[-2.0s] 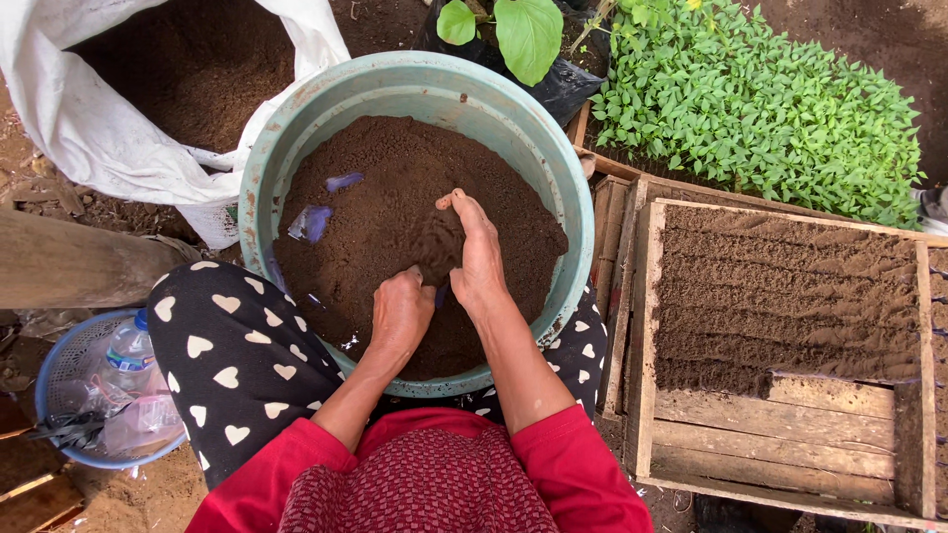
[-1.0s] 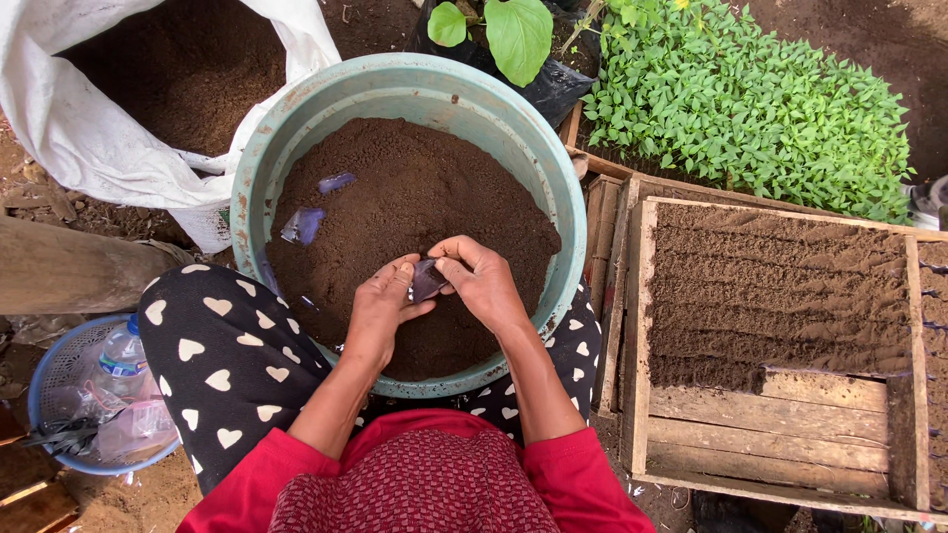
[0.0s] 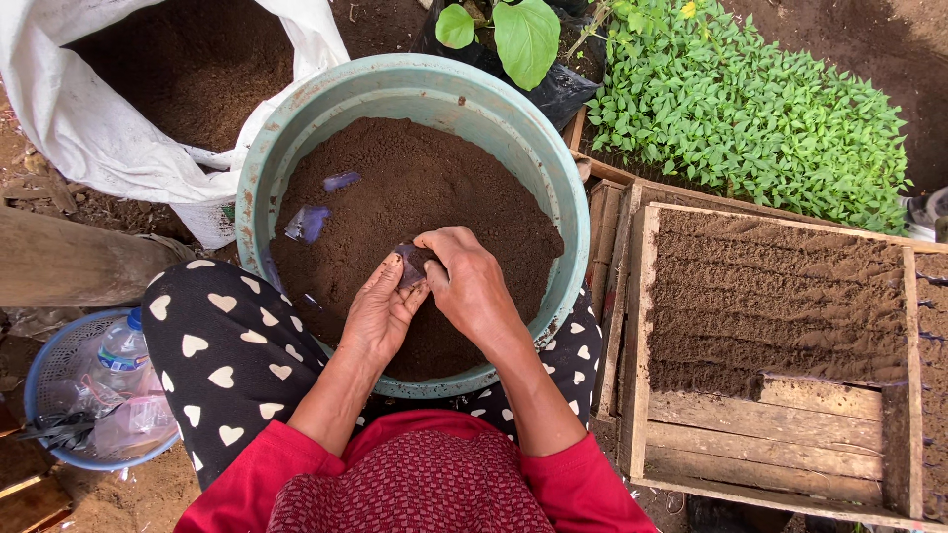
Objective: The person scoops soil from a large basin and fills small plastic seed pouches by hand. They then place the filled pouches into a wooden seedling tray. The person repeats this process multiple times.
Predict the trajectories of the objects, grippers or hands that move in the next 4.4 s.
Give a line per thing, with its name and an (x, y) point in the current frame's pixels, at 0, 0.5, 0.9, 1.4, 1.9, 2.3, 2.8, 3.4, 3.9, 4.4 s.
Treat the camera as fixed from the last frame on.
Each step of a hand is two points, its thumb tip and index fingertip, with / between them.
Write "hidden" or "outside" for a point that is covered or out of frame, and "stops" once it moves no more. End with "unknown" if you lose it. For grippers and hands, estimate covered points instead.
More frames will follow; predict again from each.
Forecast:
small clear plastic seed pouch: (412, 265) (434, 263) (513, 288) (795, 401) (772, 381) hidden hidden hidden hidden hidden
stack of white-lilac plastic pouches: hidden hidden hidden hidden hidden hidden hidden hidden (292, 229) (334, 242)
left hand: (398, 263)/(404, 249) (420, 271)/(425, 256) (368, 287)/(363, 260) (303, 337)/(289, 290) (300, 308)/(291, 248) (298, 283)/(297, 252) (321, 261)/(300, 250) (317, 250)/(300, 239) (318, 243)/(296, 239) (338, 256)/(341, 229)
right hand: (429, 262)/(418, 242) (418, 259)/(430, 233) (511, 284)/(514, 268) (787, 402)/(808, 394) (764, 388)/(759, 378) (762, 373)/(782, 372) (658, 333)/(666, 318) (616, 334)/(615, 319) (617, 332)/(613, 317) (606, 333)/(599, 319)

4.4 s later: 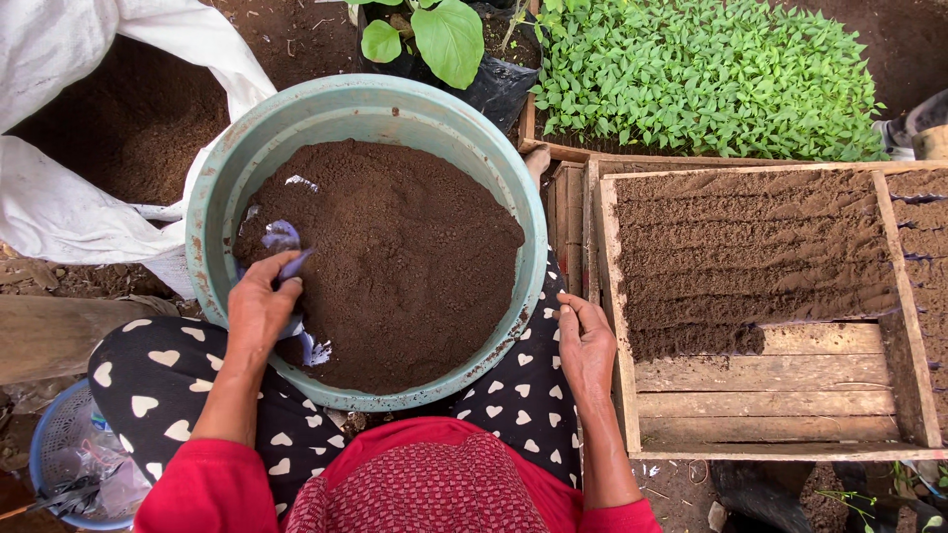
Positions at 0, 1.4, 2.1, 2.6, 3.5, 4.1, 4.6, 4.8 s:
stack of white-lilac plastic pouches: (292, 266) (304, 264) (301, 268) (378, 287) (420, 306) (417, 344) (416, 322) (418, 320)
left hand: (297, 280)/(297, 253) (288, 264)/(285, 252) (279, 259)/(273, 258) (369, 275)/(364, 271) (419, 298)/(415, 292) (397, 282)/(409, 311) (409, 278)/(419, 298) (402, 274)/(419, 297)
right hand: (570, 309)/(562, 296) (529, 315)/(518, 308) (500, 317)/(489, 309) (397, 280)/(392, 272) (432, 251)/(432, 272) (404, 284)/(421, 305) (415, 264)/(417, 280) (395, 300)/(412, 318)

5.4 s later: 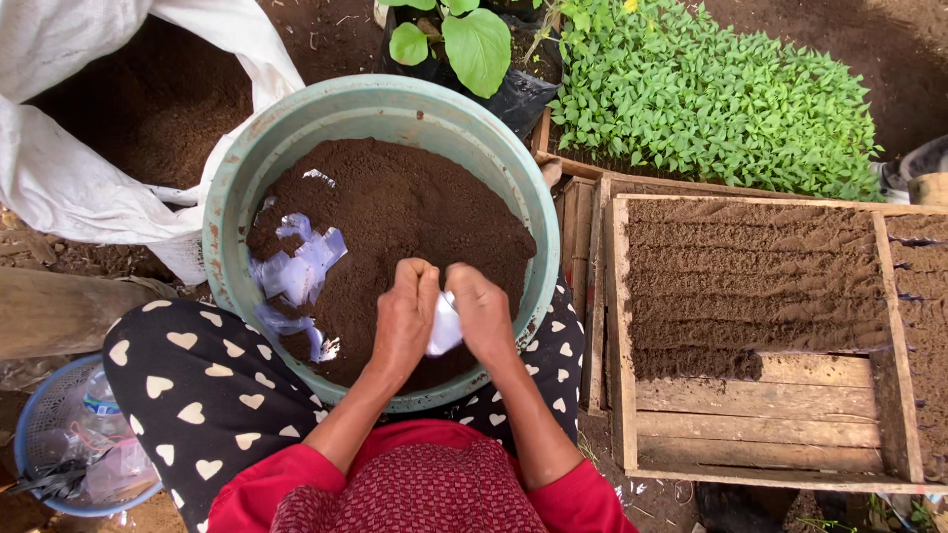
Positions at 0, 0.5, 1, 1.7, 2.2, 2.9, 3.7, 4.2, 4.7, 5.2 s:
stack of white-lilac plastic pouches: (443, 323) (438, 337) (414, 333) (423, 330) (423, 326) (416, 291) (385, 305) (270, 297) (274, 287) (274, 287)
left hand: (430, 270)/(432, 276) (423, 284)/(430, 317) (426, 281)/(426, 317) (430, 290)/(432, 319) (431, 290)/(430, 312) (414, 273)/(412, 285) (394, 283)/(392, 277) (340, 266)/(332, 248) (397, 276)/(400, 276) (392, 291)/(382, 275)
right hand: (454, 273)/(450, 297) (437, 273)/(447, 304) (419, 297)/(427, 318) (427, 276)/(434, 296) (426, 279)/(434, 291) (428, 291)/(430, 288) (438, 286)/(438, 292) (439, 289)/(439, 291) (435, 296)/(431, 287) (431, 285)/(438, 292)

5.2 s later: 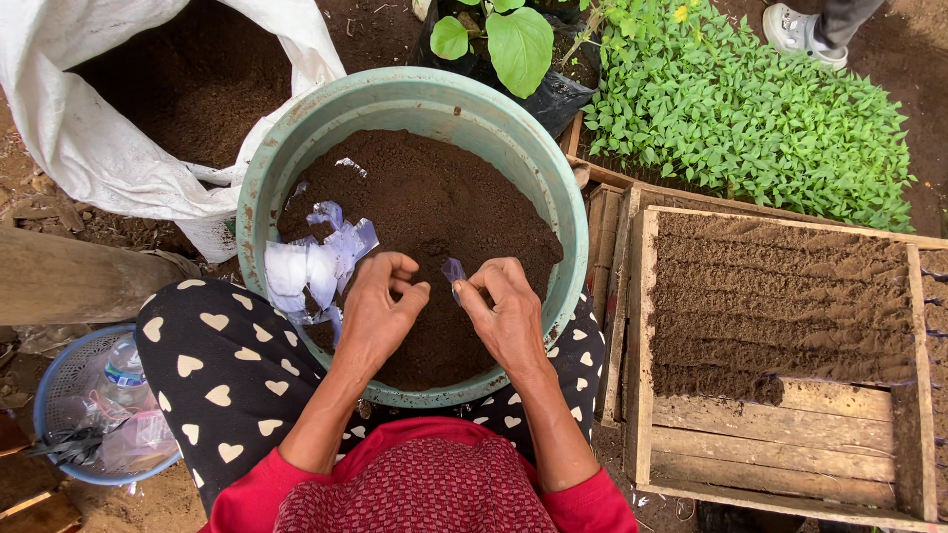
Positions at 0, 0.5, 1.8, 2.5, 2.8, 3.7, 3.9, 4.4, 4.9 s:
small clear plastic seed pouch: (453, 271) (404, 273) (434, 281) (481, 289) (479, 293) (466, 278) (476, 271) (484, 273) (473, 267)
left hand: (423, 285)/(413, 268) (386, 267)/(393, 265) (421, 273)/(428, 280) (474, 277)/(478, 278) (461, 283)/(461, 290) (456, 284)/(460, 275) (467, 283)/(465, 261) (471, 272)/(474, 252) (457, 269)/(459, 243)
right hand: (463, 283)/(470, 290) (424, 249)/(419, 260) (499, 234)/(509, 236) (527, 208)/(514, 207) (509, 210)/(497, 203) (487, 283)/(486, 285) (498, 274)/(497, 274) (500, 273)/(502, 257) (509, 255)/(500, 230)

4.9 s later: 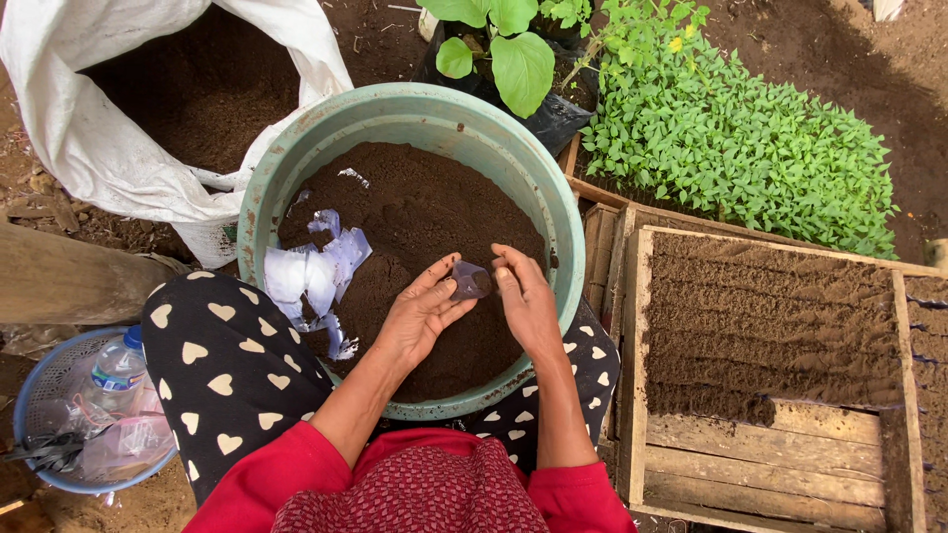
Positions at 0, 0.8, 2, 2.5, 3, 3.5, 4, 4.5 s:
small clear plastic seed pouch: (470, 280) (455, 286) (457, 295) (479, 289) (669, 348) (780, 410) (775, 402) hidden
left hand: (454, 281)/(456, 256) (442, 278)/(448, 265) (448, 285)/(452, 274) (450, 294)/(453, 272) (348, 252)/(362, 242) (320, 256)/(341, 248) (336, 242)/(344, 236) (447, 261)/(447, 241)
right hand: (506, 268)/(498, 243) (481, 287)/(472, 262) (474, 282)/(464, 271) (471, 282)/(478, 271) (665, 344)/(662, 331) (779, 417)/(779, 410) (781, 403)/(786, 401) (526, 299)/(510, 285)

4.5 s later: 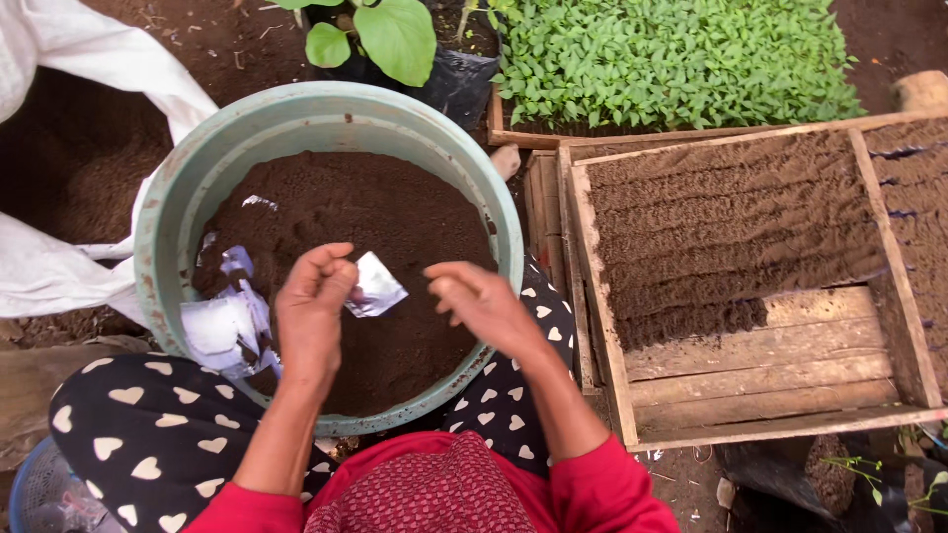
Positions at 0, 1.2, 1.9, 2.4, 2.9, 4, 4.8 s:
small clear plastic seed pouch: (375, 284) (397, 306) (402, 310) (392, 301) (390, 301) (396, 304) (373, 282)
small clear plastic seed pouch: hidden hidden (310, 319) (295, 356) stops
left hand: (352, 268)/(347, 247) (378, 271)/(392, 294) (303, 328)/(297, 317) (389, 304)/(397, 306) (381, 293)/(389, 299) (374, 300)/(376, 288) (350, 281)/(353, 262)
right hand: (444, 282)/(428, 272) (449, 276)/(425, 278) (402, 305)/(416, 319) (379, 331)/(392, 320) (407, 265)/(422, 268) (361, 248)/(350, 254) (399, 273)/(385, 246)

